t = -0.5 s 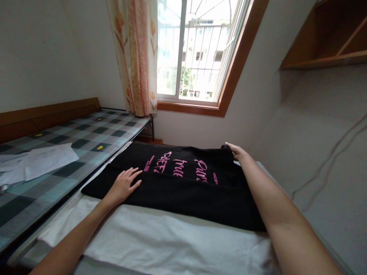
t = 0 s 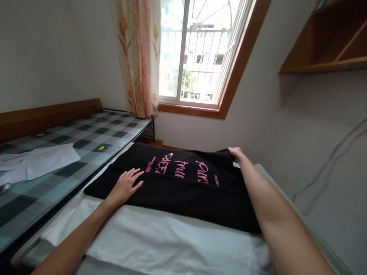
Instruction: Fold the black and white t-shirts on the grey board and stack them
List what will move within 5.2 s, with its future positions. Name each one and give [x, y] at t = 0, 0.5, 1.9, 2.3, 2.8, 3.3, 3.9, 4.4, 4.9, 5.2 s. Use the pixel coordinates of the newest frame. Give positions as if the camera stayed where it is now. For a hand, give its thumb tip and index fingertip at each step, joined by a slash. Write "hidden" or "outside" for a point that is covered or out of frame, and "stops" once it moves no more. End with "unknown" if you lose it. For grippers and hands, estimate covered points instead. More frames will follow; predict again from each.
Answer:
black t-shirt with pink lettering: [176, 180] [176, 181] [175, 179] [175, 179] [172, 178] [170, 179] stops
left hand: [142, 181]/[144, 172] [142, 182]/[144, 173] [142, 181]/[144, 172] [142, 181]/[144, 172] [146, 174]/[148, 170] [189, 159]/[189, 155] [197, 152]/[194, 149] [198, 153]/[197, 148] [197, 156]/[198, 150] [196, 154]/[194, 148]

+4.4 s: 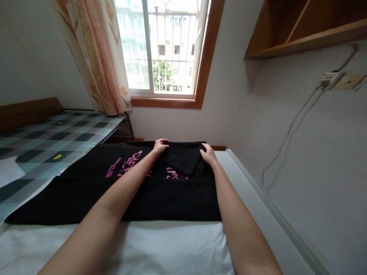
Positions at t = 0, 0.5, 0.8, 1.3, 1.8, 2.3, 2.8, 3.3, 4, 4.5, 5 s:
left hand: [170, 147]/[169, 141] [169, 150]/[170, 143] [168, 147]/[166, 142] [168, 153]/[167, 148] [166, 153]/[167, 148] [180, 158]/[181, 154] [166, 165]/[167, 155] [147, 164]/[148, 160] stops
right hand: [201, 150]/[199, 145] [200, 151]/[202, 144] [198, 152]/[198, 150] [198, 149]/[200, 147] [193, 157]/[192, 154] [182, 148]/[182, 143] [182, 155]/[186, 149] [183, 155]/[185, 150] [175, 143]/[175, 144] [165, 146]/[167, 147] [172, 141]/[173, 142]

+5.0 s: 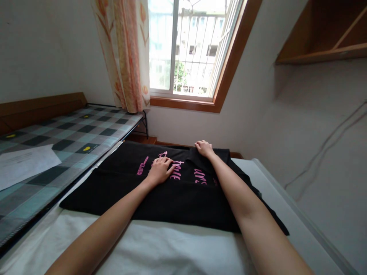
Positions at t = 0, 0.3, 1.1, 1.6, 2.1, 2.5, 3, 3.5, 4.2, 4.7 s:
left hand: [176, 165]/[174, 163] [176, 166]/[173, 163] [176, 166]/[174, 163] [176, 166]/[174, 163] [176, 165]/[174, 163] [175, 164]/[172, 155] [161, 152]/[156, 145] [148, 142]/[147, 140] [144, 140]/[141, 137] [120, 141]/[119, 139]
right hand: [195, 144]/[196, 145] [224, 144]/[227, 146] [192, 147]/[193, 148] [189, 145]/[189, 146] [203, 147]/[203, 146] [205, 165]/[206, 161] [227, 175]/[224, 169] [240, 174]/[240, 169] [237, 179]/[238, 178] [243, 180]/[242, 178]

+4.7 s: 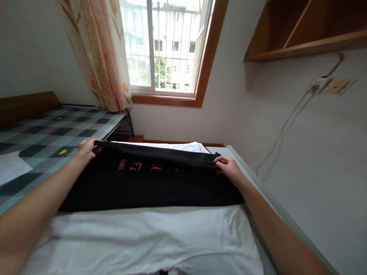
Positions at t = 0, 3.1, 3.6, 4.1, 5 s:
right hand: [215, 163]/[215, 161] [224, 172]/[226, 171] [222, 167]/[224, 168] [223, 155]/[223, 158] [217, 171]/[222, 170]

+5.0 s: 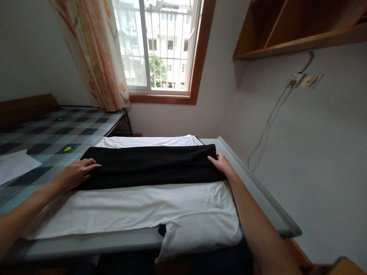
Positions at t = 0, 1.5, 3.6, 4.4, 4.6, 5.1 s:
left hand: [90, 174]/[100, 169] [178, 160]/[180, 160] [192, 163]/[193, 162] [192, 162]/[193, 162] [191, 162]/[192, 162] [186, 159]/[188, 159]
right hand: [208, 157]/[212, 157] [206, 156]/[208, 151] [209, 142]/[209, 140] [211, 161]/[210, 156] [212, 163]/[208, 158] [211, 161]/[207, 157]

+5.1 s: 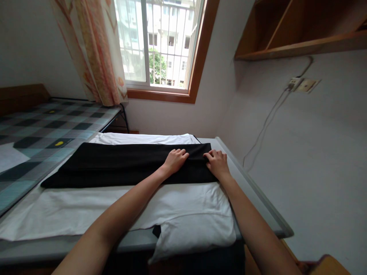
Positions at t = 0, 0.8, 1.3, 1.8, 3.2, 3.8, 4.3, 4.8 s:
left hand: [184, 158]/[185, 158] [182, 156]/[184, 156] [188, 162]/[185, 159] [187, 163]/[186, 161] [185, 159]/[179, 147] [185, 160]/[179, 149] [124, 166]/[132, 163] [72, 168]/[79, 168]
right hand: [209, 161]/[205, 157] [210, 159]/[206, 157] [220, 157]/[214, 155] [215, 157]/[207, 156] [208, 146]/[208, 145] [186, 154]/[188, 148] [186, 155]/[189, 148] [200, 162]/[197, 157]

